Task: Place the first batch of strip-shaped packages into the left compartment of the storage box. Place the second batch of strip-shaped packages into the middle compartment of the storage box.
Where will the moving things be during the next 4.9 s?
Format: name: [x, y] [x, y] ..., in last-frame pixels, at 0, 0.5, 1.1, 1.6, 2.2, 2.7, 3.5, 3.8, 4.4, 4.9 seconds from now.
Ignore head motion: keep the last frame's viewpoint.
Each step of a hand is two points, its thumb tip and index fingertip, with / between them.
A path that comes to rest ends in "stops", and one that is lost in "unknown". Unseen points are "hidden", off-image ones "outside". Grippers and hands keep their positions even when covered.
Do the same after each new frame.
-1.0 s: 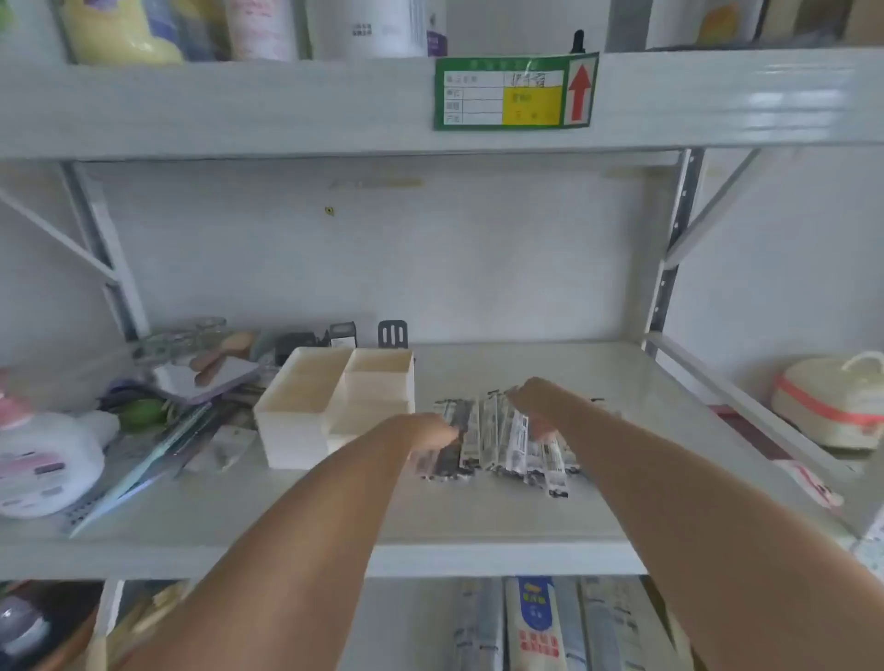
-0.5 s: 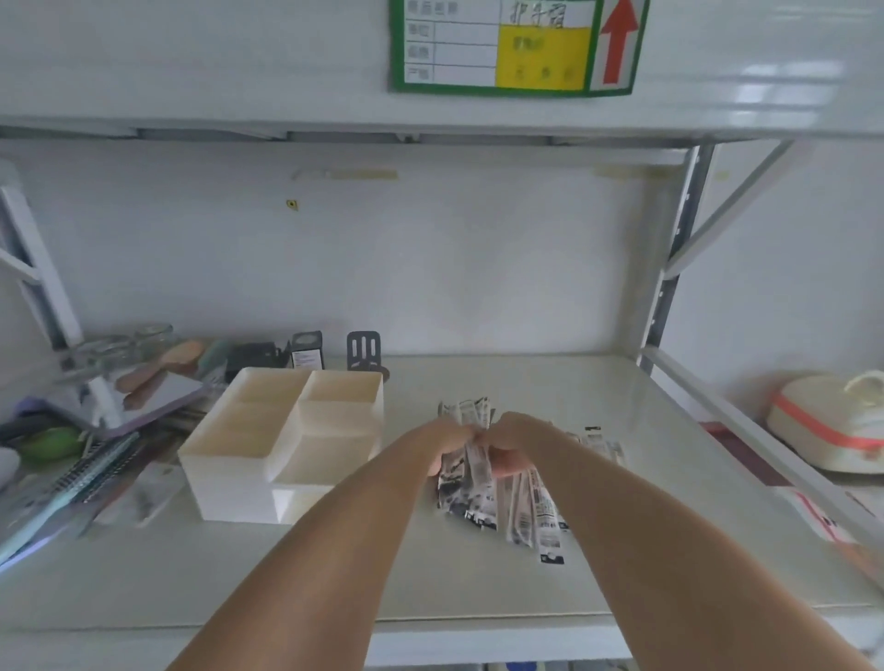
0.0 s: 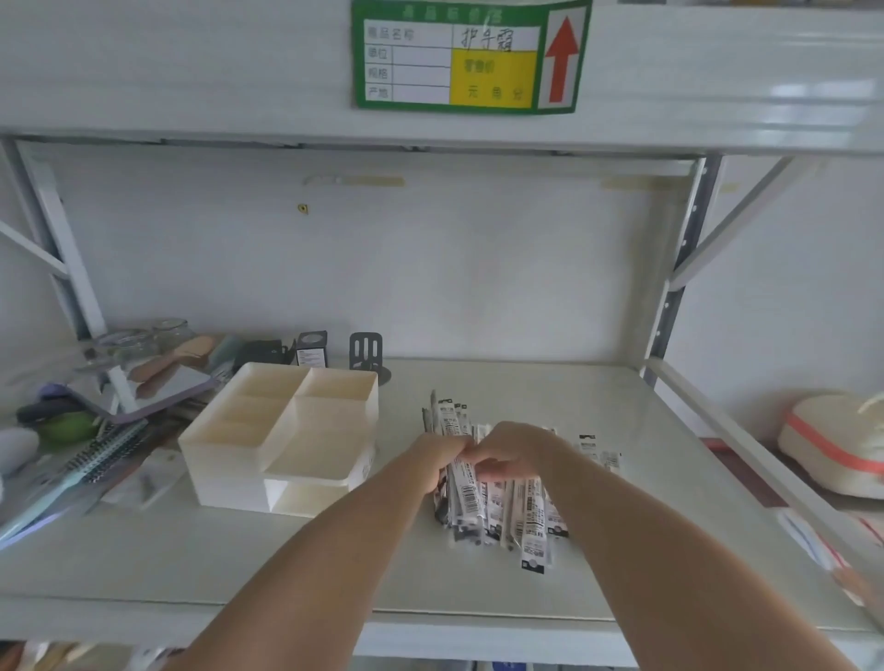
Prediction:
bunch of strip-shaped packages: [460, 473] [385, 359] [247, 298] [297, 342] [264, 362] stops
bunch of strip-shaped packages: [528, 512] [528, 512] [528, 512] [528, 512] [528, 512] [528, 512] [530, 483] [503, 440] [336, 289] [335, 330]
left hand: [474, 447]/[456, 457] [401, 344]/[395, 345] [274, 294]/[266, 292] [303, 369]/[311, 347] [269, 326]/[269, 305] [476, 411]/[446, 400] [519, 492]/[494, 471] [506, 435]/[477, 432] [366, 303]/[370, 290] [365, 355]/[367, 355]
right hand: [467, 464]/[468, 463] [390, 359]/[394, 367] [254, 335]/[268, 349] [282, 396]/[304, 368] [306, 388]/[327, 358] [517, 428]/[518, 433] [520, 462]/[518, 477] [514, 448]/[504, 442] [364, 337]/[368, 338] [342, 384]/[365, 389]

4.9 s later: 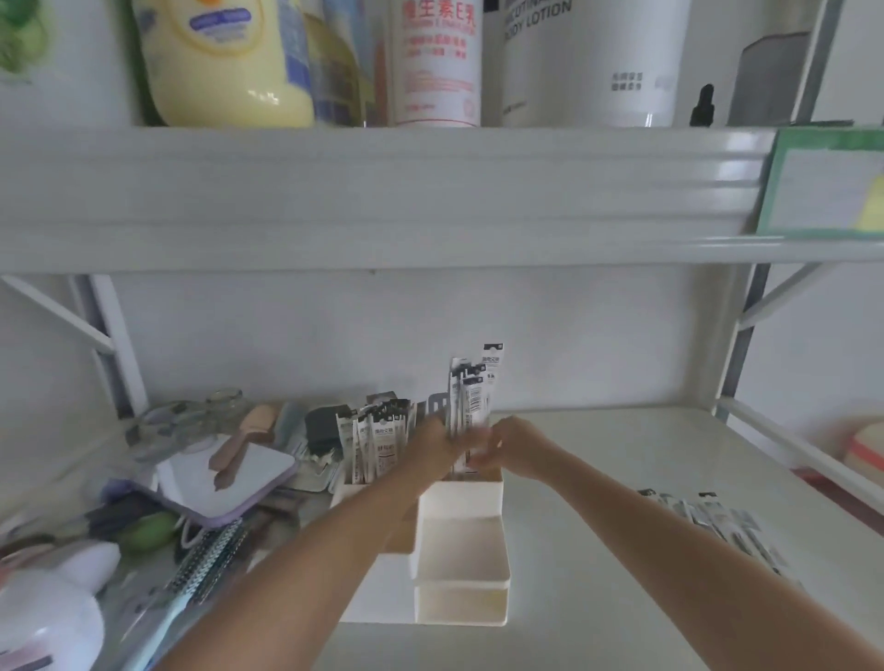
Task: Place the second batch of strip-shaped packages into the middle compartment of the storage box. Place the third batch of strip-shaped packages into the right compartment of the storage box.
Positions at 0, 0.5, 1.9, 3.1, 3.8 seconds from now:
bunch of strip-shaped packages: [471, 408] [467, 426] [494, 450] stops
bunch of strip-shaped packages: [721, 528] [721, 528] [752, 576] [425, 392] [370, 426]
left hand: [487, 429]/[480, 426] [470, 469]/[458, 434] [714, 534]/[676, 516] [430, 362]/[451, 352] [384, 451]/[386, 426]
right hand: [465, 462]/[482, 464] [460, 468]/[465, 448] [805, 551]/[790, 550] [431, 357]/[430, 351] [394, 436]/[388, 436]

